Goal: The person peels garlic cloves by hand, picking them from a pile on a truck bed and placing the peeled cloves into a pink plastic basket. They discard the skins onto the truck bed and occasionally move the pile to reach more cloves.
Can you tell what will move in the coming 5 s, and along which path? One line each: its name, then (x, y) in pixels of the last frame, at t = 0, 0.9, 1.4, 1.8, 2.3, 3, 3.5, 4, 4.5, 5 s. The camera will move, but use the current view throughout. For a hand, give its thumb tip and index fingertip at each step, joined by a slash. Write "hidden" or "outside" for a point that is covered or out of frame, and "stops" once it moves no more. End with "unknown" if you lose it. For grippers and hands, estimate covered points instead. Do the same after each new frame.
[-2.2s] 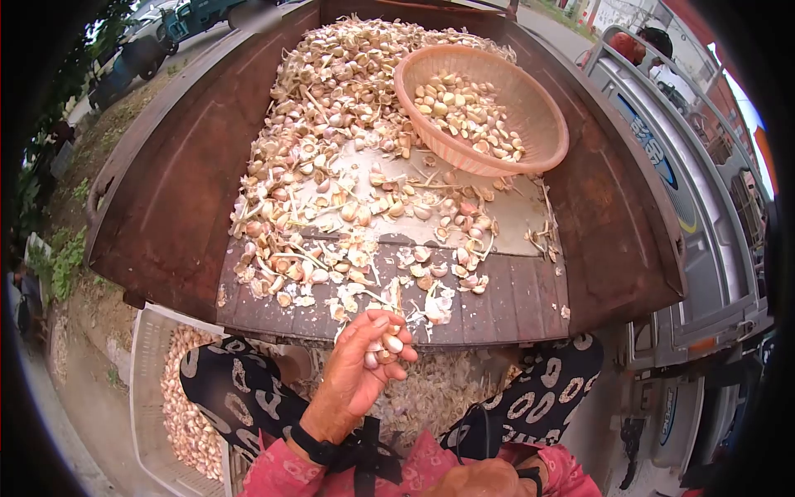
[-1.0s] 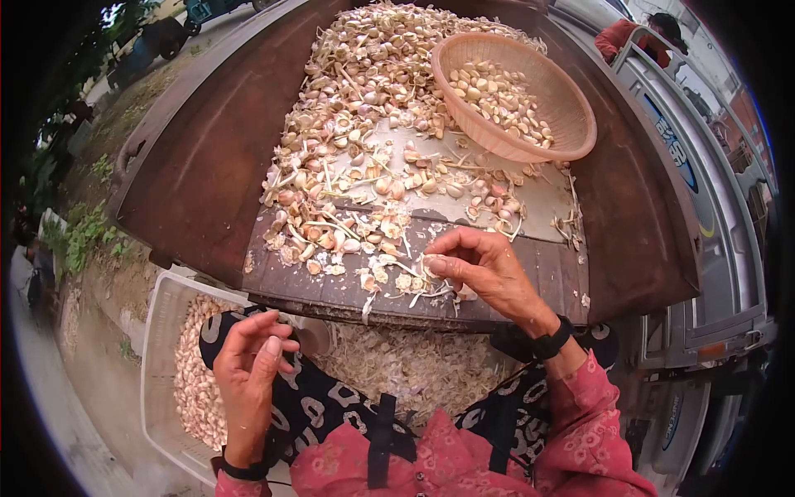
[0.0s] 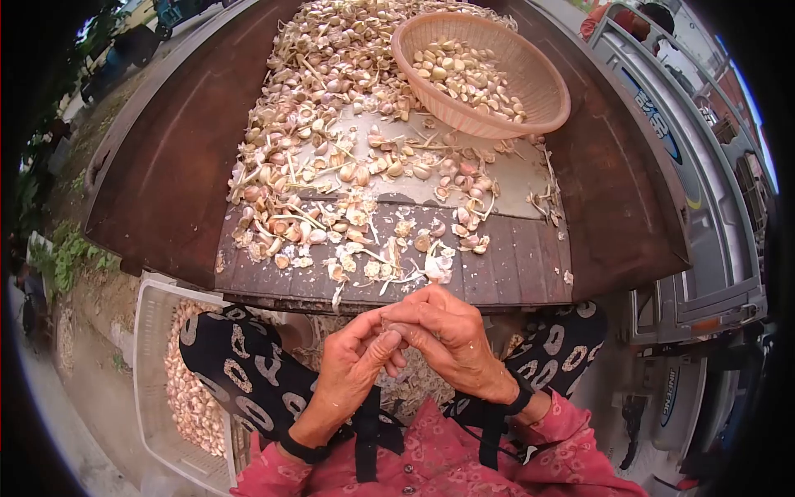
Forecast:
small garlic clove: (378, 311) (371, 292) (411, 291) (446, 293) hidden hidden hidden hidden hidden hidden
tan garlic clove: hidden hidden (485, 247) (477, 279) (441, 282) hidden hidden hidden hidden hidden
pinkish garlic clove: hidden hidden hidden hidden hidden (466, 230) (450, 278) (447, 290) (428, 287) (414, 296)
left hand: (398, 335)/(401, 311) (367, 271)/(386, 266) (415, 266)/(431, 265) (476, 287)/(467, 279) (433, 276)/(442, 283) (404, 255)/(424, 262) (441, 278)/(449, 279) (446, 299)/(445, 292) (413, 282)/(428, 285) (409, 258)/(426, 265)
right hand: (401, 329)/(391, 313) (449, 225)/(449, 217) (490, 250)/(494, 238) (481, 280)/(484, 271) (476, 318)/(468, 290) (474, 236)/(476, 226) (456, 279)/(444, 271) (451, 276)/(448, 270) (480, 213)/(481, 204) (479, 220)/(481, 212)

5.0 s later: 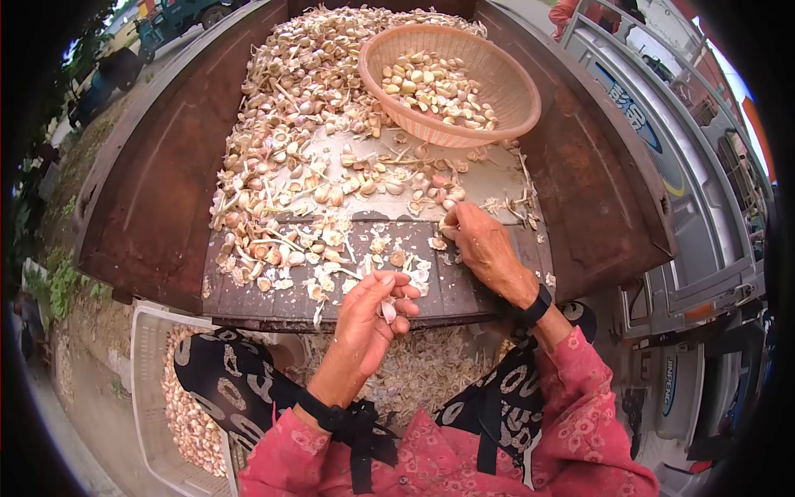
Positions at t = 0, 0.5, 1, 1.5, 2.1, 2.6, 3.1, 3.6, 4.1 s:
pinkish garlic clove: (389, 311) (399, 295) (405, 300) (391, 295) (392, 295) hidden hidden hidden hidden
pale garlic clove: (447, 230) (458, 232) (444, 245) (404, 261) (404, 266) (401, 266) (407, 276) hidden hidden
small garlic scrap: hidden hidden hidden hidden (454, 253) (629, 317) hidden hidden hidden
white garlic clove: hidden hidden hidden hidden hidden hidden hidden (448, 207) (434, 277)
left hand: (382, 274)/(399, 280) (403, 257)/(416, 260) (415, 264)/(425, 267) (391, 258)/(404, 257) (395, 261)/(409, 258) (392, 261)/(409, 256) (406, 274)/(412, 264) (403, 267)/(407, 270) (428, 274)/(432, 276)
right hand: (451, 231)/(452, 222) (461, 237)/(464, 226) (448, 245)/(444, 242) (453, 262)/(447, 256) (453, 258)/(463, 249) (641, 313)/(629, 312) (582, 295)/(579, 281) (453, 212)/(451, 201) (440, 275)/(440, 267)

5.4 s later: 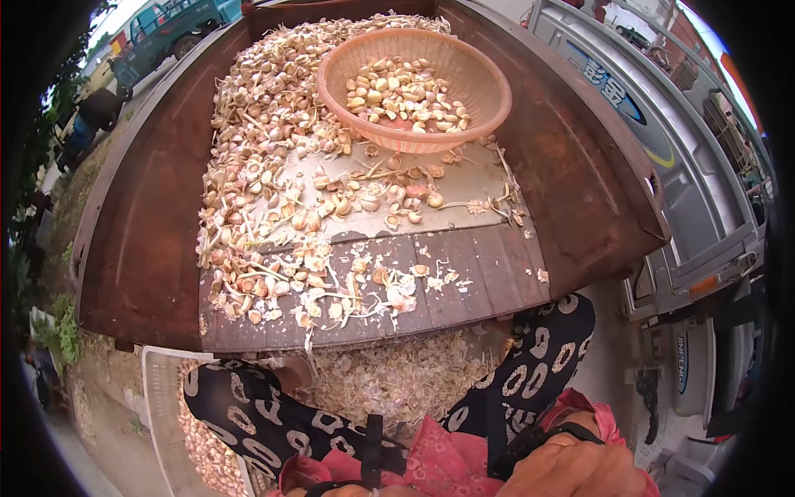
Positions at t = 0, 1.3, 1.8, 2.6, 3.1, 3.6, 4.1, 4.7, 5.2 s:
plump white garlic clove: hidden (437, 216) (420, 254) hidden hidden hidden hidden hidden hidden
thin garlic clove: hidden hidden hidden hidden (423, 237) (609, 327) hidden hidden hidden
garlic clove cluster: hidden hidden hidden hidden hidden hidden hidden (412, 257) (405, 299)
left hand: outside (367, 278)/(376, 272) (372, 275)/(382, 274) (375, 272)/(387, 273) (377, 273)/(387, 273) (372, 273)/(383, 269) (376, 283)/(383, 273) (373, 267)/(390, 270) (390, 295)/(398, 288)
right hand: outside (444, 217)/(432, 209) (430, 258)/(417, 239) (435, 212)/(429, 209) (432, 235)/(428, 245) (611, 333)/(610, 329) (463, 226)/(460, 212) (429, 253)/(416, 242) (421, 303)/(415, 294)

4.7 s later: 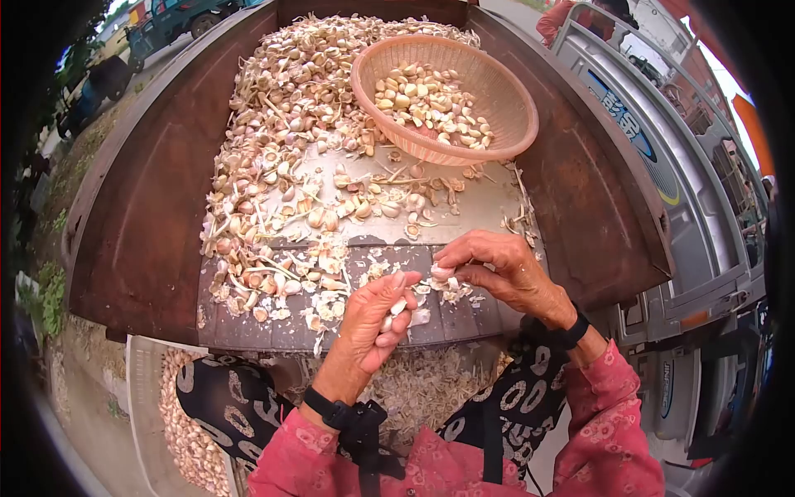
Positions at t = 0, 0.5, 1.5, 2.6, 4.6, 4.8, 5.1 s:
garlic clove cluster: (442, 271) (435, 312) hidden (400, 317) hidden hidden (410, 347)
left hand: (400, 276)/(416, 280) (422, 308)/(427, 300) outside (386, 311)/(403, 301) unknown
right hand: (459, 268)/(448, 256) (452, 317)/(444, 308) outside (412, 329)/(401, 302) unknown

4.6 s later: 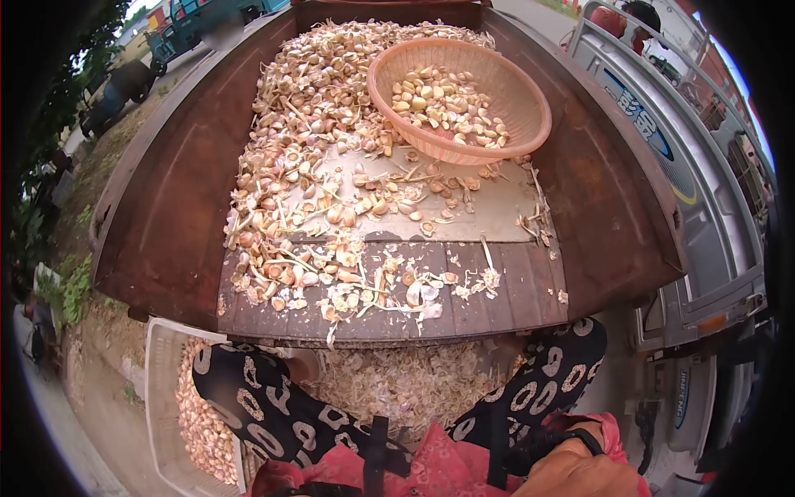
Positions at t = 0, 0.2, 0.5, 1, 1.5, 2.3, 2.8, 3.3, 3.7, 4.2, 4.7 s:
garlic clove cluster: hidden hidden (411, 332) (403, 308) (386, 272) (370, 279) hidden hidden hidden hidden hidden
small yellowish garlic clove: hidden hidden hidden hidden hidden (420, 227) (387, 261) (400, 265) hidden hidden hidden

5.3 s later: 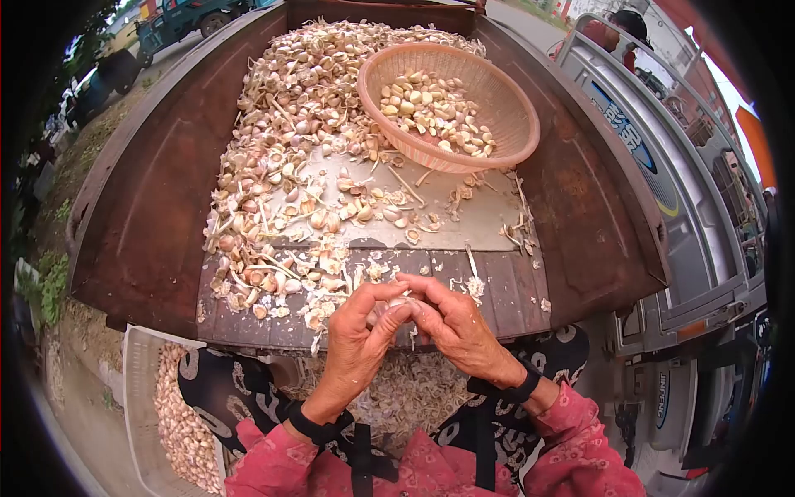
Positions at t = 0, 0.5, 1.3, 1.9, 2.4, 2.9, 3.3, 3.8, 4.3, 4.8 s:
white garlic clove: (396, 304) (401, 307) (358, 293) (346, 290) hidden hidden hidden hidden hidden hidden
large garlic clove: hidden hidden hidden (391, 275) (389, 314) (256, 367) (183, 389) (131, 403) hidden hidden
left hand: (409, 311)/(403, 290) (387, 296)/(395, 298) (342, 277)/(361, 283) (368, 282)/(373, 270) (380, 328)/(389, 313) outside outside (140, 411)/(130, 392) (172, 372)/(168, 353) (290, 275)/(302, 268)
right hand: (414, 306)/(400, 282) (406, 301)/(393, 277) (398, 218)/(402, 210) (403, 275)/(399, 260) (406, 334)/(398, 305) outside outside (337, 273)/(331, 263) (333, 260)/(324, 254) (332, 258)/(332, 253)

